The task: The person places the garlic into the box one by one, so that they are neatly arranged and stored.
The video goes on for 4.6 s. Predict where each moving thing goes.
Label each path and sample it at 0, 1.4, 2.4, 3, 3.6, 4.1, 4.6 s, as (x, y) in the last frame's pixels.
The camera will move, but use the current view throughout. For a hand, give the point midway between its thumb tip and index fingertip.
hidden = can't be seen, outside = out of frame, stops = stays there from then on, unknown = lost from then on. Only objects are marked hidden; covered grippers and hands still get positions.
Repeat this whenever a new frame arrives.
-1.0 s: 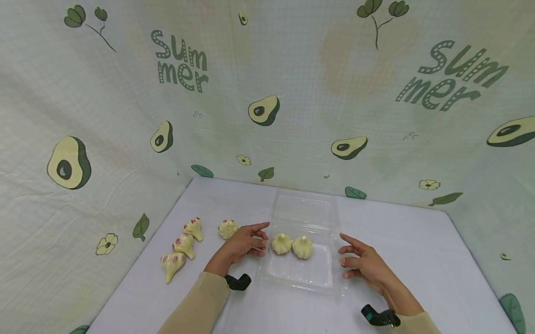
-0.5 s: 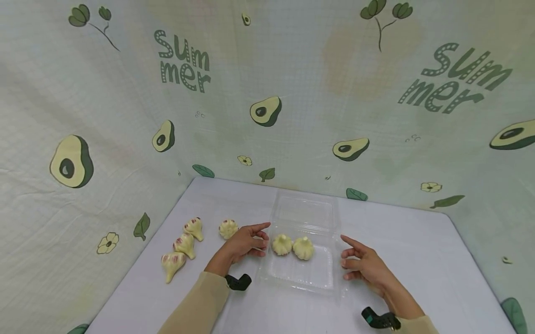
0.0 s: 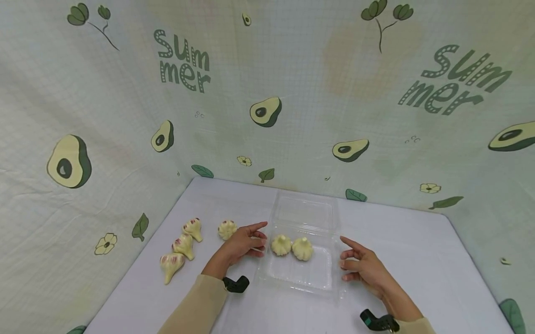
white garlic bulb with purple streaks: (227, 229) (228, 229) (228, 225) (232, 226) (242, 223) (263, 224) (297, 224)
left hand: (267, 235) (230, 224) (229, 225) (232, 227) (242, 218) (267, 220) (302, 221)

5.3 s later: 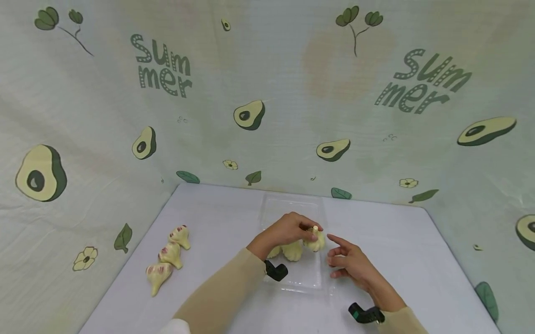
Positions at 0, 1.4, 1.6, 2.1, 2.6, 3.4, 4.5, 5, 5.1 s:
white garlic bulb with purple streaks: (315, 240) (313, 251) stops
left hand: (323, 238) (321, 250) (321, 250) (321, 249) (322, 248) (310, 224) (198, 224) (153, 244) (151, 248)

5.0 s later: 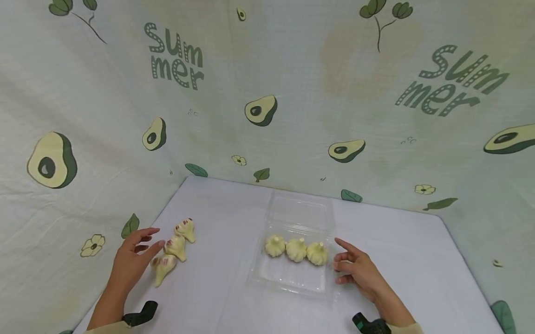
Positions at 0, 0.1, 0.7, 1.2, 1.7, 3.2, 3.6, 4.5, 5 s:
white garlic bulb with purple streaks: (163, 266) (163, 266) (164, 265) (160, 264) (146, 258) (164, 237) (174, 232) (215, 231) (244, 241)
left hand: (158, 238) (157, 241) (160, 259) (156, 265) (144, 258) (161, 237) (174, 233) (215, 228) (247, 241)

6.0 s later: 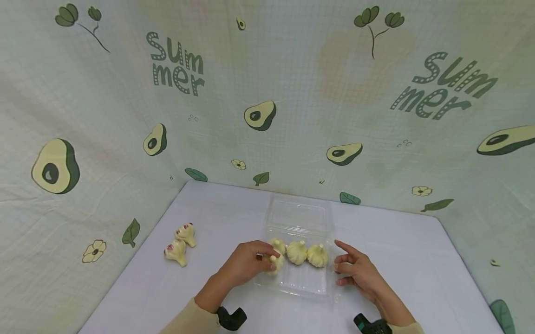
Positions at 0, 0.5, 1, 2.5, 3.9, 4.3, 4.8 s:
white garlic bulb with purple streaks: (275, 263) (275, 268) (274, 271) (271, 273) stops

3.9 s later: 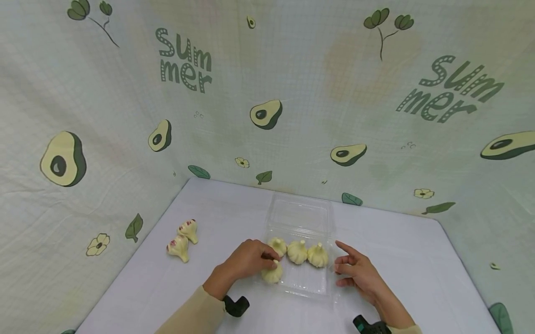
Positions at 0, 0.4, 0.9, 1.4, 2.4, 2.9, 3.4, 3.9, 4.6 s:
left hand: (279, 269) (279, 269) (280, 267) (279, 260) (232, 235) (189, 223) (170, 237) (177, 246) (179, 250)

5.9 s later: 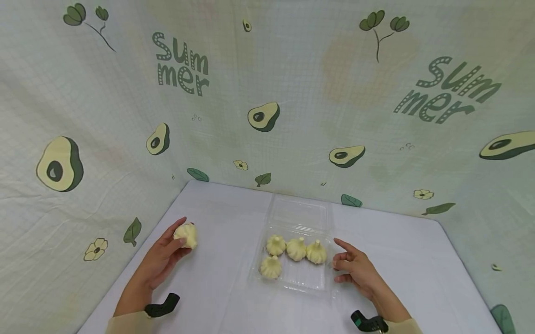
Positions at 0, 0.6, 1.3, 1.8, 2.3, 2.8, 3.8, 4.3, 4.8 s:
white garlic bulb with purple streaks: (186, 236) (198, 237) (209, 235) (218, 235) (225, 236) (250, 237) (296, 255) (298, 259) (300, 264)
left hand: (184, 232) (199, 234) (212, 233) (219, 237) (226, 232) (253, 235) (300, 255) (303, 260) (304, 263)

